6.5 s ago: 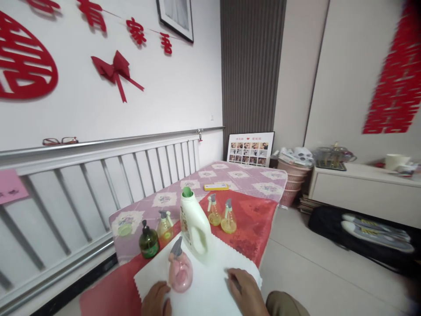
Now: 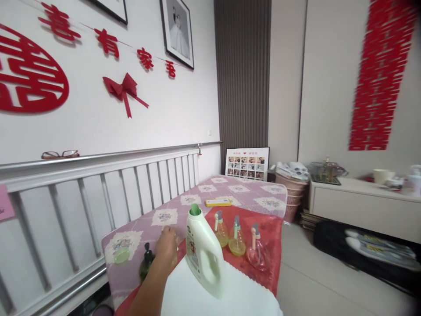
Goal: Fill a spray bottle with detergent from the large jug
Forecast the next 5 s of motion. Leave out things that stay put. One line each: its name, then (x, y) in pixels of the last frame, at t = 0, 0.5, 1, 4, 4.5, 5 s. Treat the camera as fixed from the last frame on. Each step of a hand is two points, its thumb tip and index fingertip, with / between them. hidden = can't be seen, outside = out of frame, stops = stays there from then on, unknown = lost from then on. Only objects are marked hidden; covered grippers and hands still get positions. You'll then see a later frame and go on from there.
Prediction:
yellow-green spray bottle: hidden (176, 255) outside outside outside outside
grey trigger spray head: hidden hidden (191, 286) (194, 303) (188, 301) (194, 294)

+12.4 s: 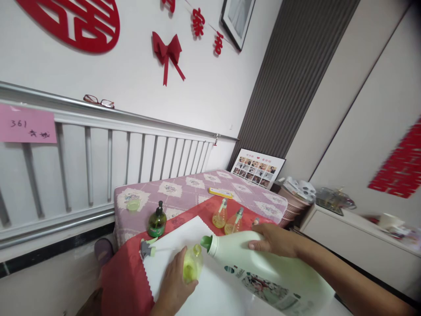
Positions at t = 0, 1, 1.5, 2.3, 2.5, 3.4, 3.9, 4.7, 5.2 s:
large pale green detergent jug: (270, 272) (269, 272) (267, 268) (267, 265) (266, 262) (265, 259) stops
right hand: (247, 244)/(253, 246) (244, 246)/(251, 243) (243, 245)/(248, 240) stops

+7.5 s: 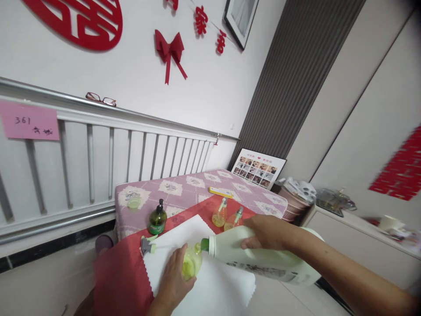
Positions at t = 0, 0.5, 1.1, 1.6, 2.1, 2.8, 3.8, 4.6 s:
right hand: (244, 245)/(248, 237) (244, 246)/(248, 237) (244, 246)/(248, 237) (244, 246)/(248, 237) (244, 245)/(247, 237) (244, 246)/(248, 237) (243, 247)/(247, 237) (248, 238)/(253, 238)

